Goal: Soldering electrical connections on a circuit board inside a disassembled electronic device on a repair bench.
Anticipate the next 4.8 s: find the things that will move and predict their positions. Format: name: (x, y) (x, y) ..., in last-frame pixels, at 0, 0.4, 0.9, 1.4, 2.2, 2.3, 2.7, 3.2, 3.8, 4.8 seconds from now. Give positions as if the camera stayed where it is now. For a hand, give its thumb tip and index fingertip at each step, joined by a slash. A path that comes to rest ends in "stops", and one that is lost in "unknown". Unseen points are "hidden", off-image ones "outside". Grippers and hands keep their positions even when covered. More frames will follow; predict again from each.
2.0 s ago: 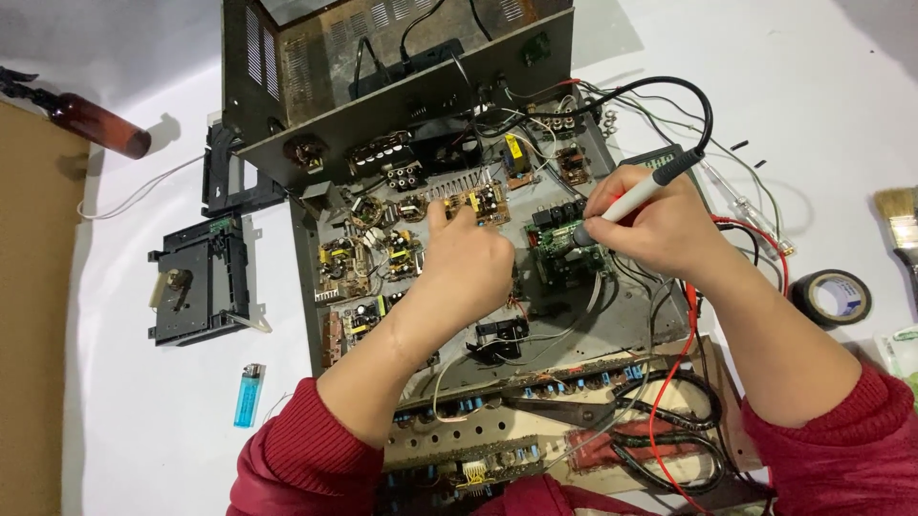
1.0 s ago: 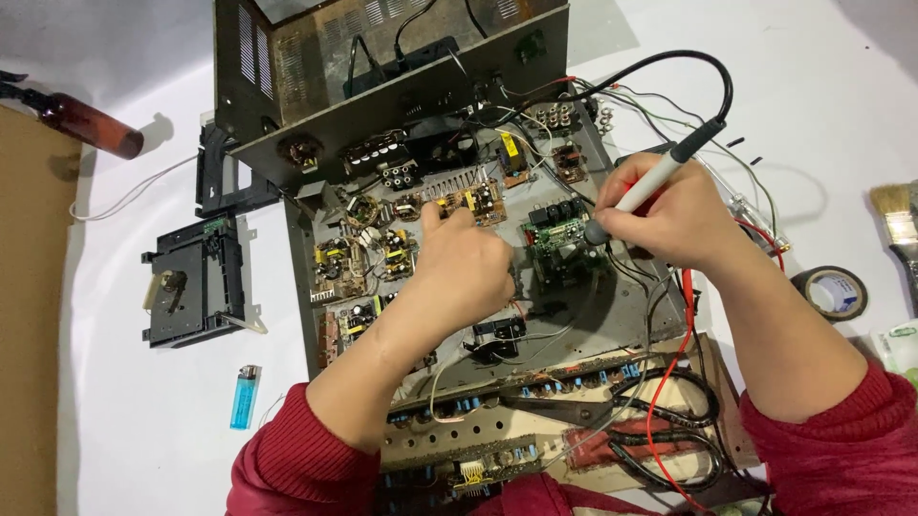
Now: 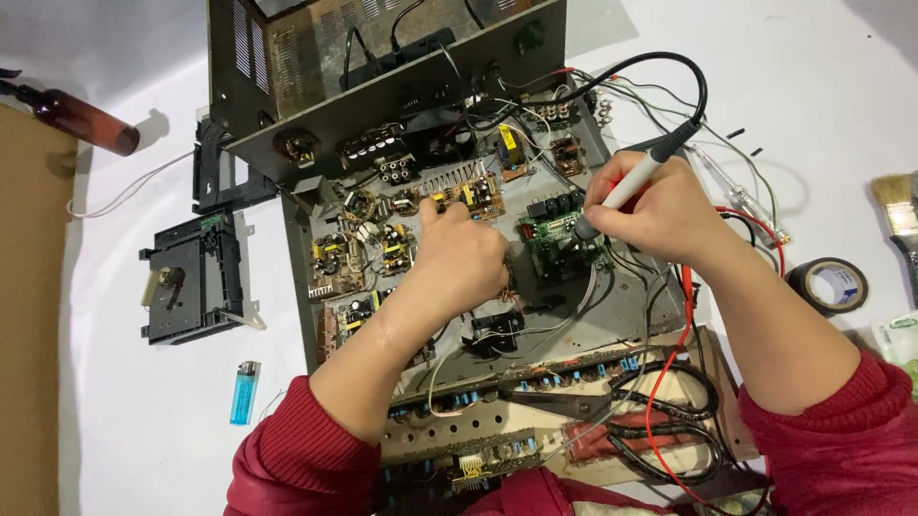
white and grey soldering iron: (628, 186) (629, 186) (643, 179) (635, 181) (638, 183) (633, 187) (630, 188) (655, 175) (661, 160) (651, 163)
left hand: (484, 269)/(484, 274) (486, 269)/(484, 274) (497, 271)/(494, 275) (494, 271)/(494, 275) (491, 283)/(488, 283) (490, 281)/(486, 284) (492, 282)/(490, 287) (494, 266)/(482, 291) (522, 255)/(512, 259) (512, 249)/(513, 263)
right hand: (590, 217)/(598, 208) (592, 213)/(597, 203) (602, 214)/(611, 204) (598, 213)/(600, 204) (598, 220)/(603, 209) (598, 222)/(599, 212) (595, 220)/(596, 212) (622, 205)/(621, 202) (629, 178)/(630, 170) (619, 182)/(618, 174)

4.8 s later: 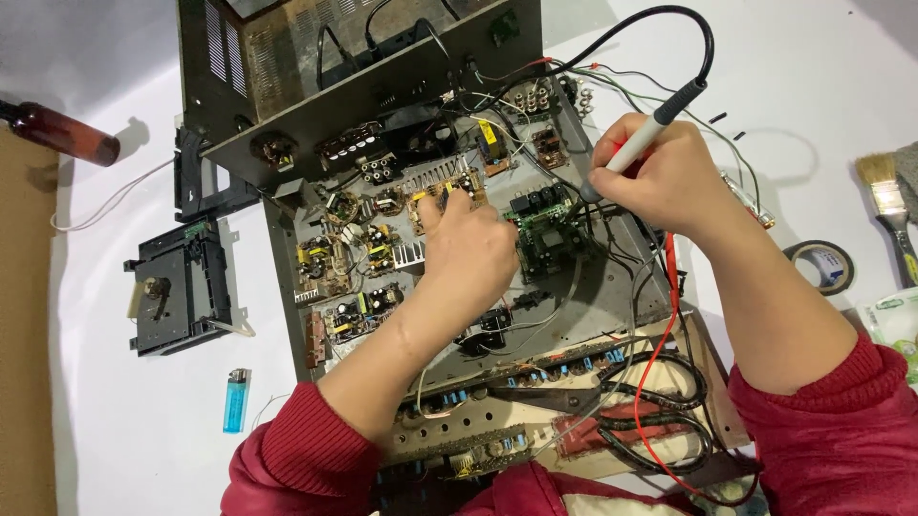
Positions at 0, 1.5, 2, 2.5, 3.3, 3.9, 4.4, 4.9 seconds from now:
white and grey soldering iron: (630, 151) (624, 151) (634, 147) (616, 156) (611, 159) (628, 145) (628, 143) (610, 193)
left hand: (495, 244)/(497, 258) (494, 240)/(493, 247) (483, 238)/(486, 253) (486, 245)/(487, 255) (492, 243)/(489, 262) (488, 248)/(481, 264) (465, 219)/(461, 223) (506, 195)/(501, 214)
right hand: (599, 171)/(597, 163) (587, 171)/(594, 163) (598, 165)/(603, 157) (577, 180)/(582, 171) (569, 184)/(577, 175) (585, 169)/(599, 159) (582, 169)/(595, 156) (564, 182)/(556, 182)

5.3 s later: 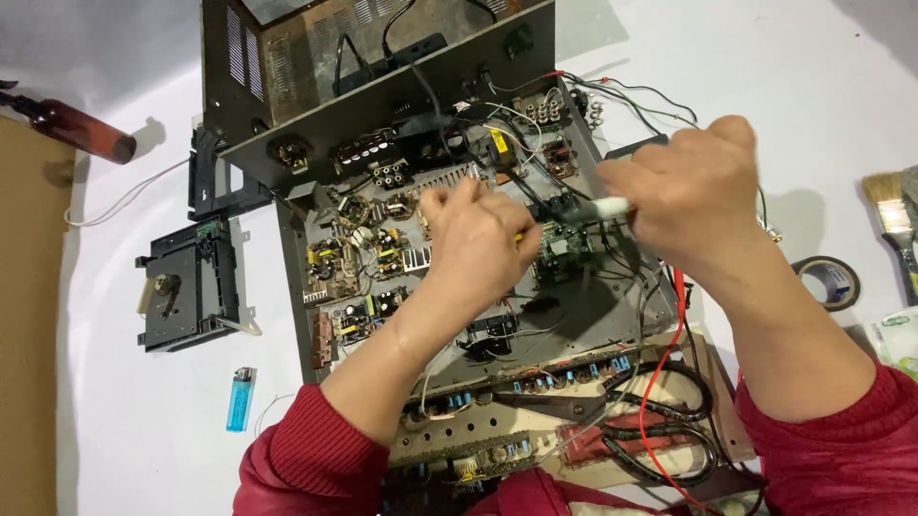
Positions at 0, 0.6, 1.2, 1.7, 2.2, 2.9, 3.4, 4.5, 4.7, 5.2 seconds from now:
white and grey soldering iron: (620, 205) (603, 223) (774, 97) (647, 157) (650, 154) (640, 152) (631, 159) stops
left hand: (541, 228)/(522, 245) (515, 248)/(511, 264) (486, 267)/(479, 279) (491, 258)/(488, 273) (493, 264)/(488, 273) (494, 266)/(484, 275) (494, 262)/(486, 275) (468, 235)/(470, 246) (467, 231)/(465, 240) (465, 221)/(462, 230)
right hand: (658, 166)/(614, 188) (634, 184)/(613, 221) (722, 80)/(703, 98) (595, 162)/(601, 176) (587, 166)/(599, 175) (593, 183)/(602, 165) (588, 189)/(598, 168) (589, 178)/(599, 162) (585, 180)/(594, 164) (582, 179)/(591, 163)

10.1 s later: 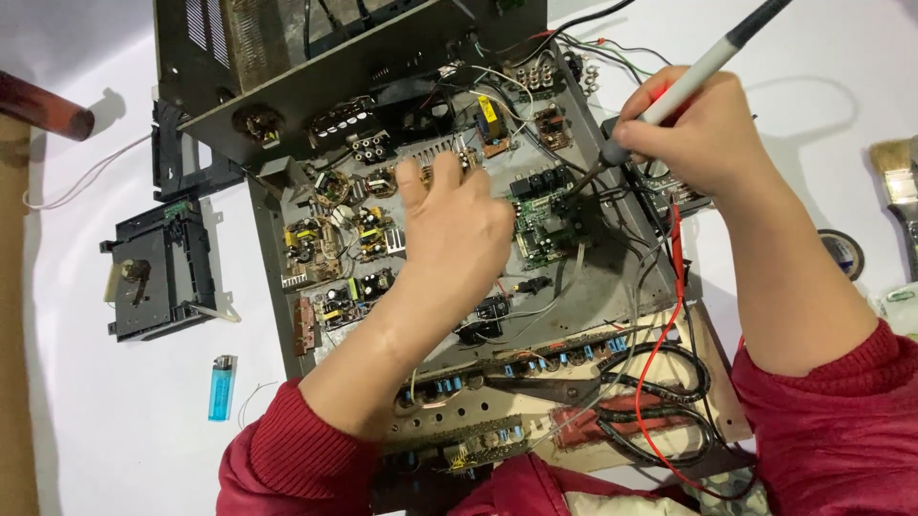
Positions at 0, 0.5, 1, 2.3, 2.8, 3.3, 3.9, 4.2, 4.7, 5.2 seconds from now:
white and grey soldering iron: (664, 106) (655, 108) (652, 110) (603, 169) (602, 173) (605, 176) (610, 184) (607, 188) (605, 187) (603, 180)
left hand: (477, 226)/(473, 238) (487, 221)/(485, 244) (485, 221)/(496, 225) (516, 213)/(509, 238) (454, 175)/(470, 201) (514, 227)/(501, 256) (499, 243)/(492, 258) (492, 249)/(490, 263) (490, 248)/(483, 261) (478, 239)/(477, 264)
right hand: (619, 138)/(626, 128) (613, 141)/(621, 133) (610, 144)/(619, 133) (583, 185)/(586, 194) (582, 187)/(590, 196) (584, 192)/(594, 202) (581, 203)/(589, 212) (575, 210)/(584, 212) (568, 213)/(578, 213) (564, 209)/(573, 204)

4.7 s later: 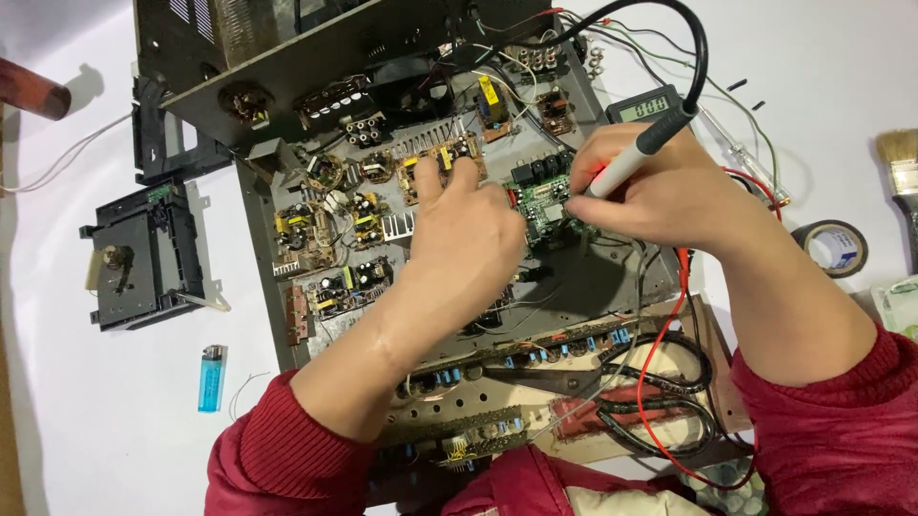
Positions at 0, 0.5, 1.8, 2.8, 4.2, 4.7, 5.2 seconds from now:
white and grey soldering iron: (612, 175) (610, 167) (598, 189) (606, 174) (597, 172) (624, 154) (650, 142)
left hand: (491, 237)/(483, 250) (478, 227)/(477, 253) (470, 230)/(466, 245) (459, 214)/(455, 236) (476, 219)/(474, 237) (455, 228)/(462, 249) (461, 231)/(464, 249)
right hand: (573, 201)/(583, 201) (568, 196)/(578, 192) (551, 208)/(551, 208) (555, 189)/(556, 194) (547, 189)/(551, 190) (564, 182)/(576, 179) (583, 177)/(587, 167)

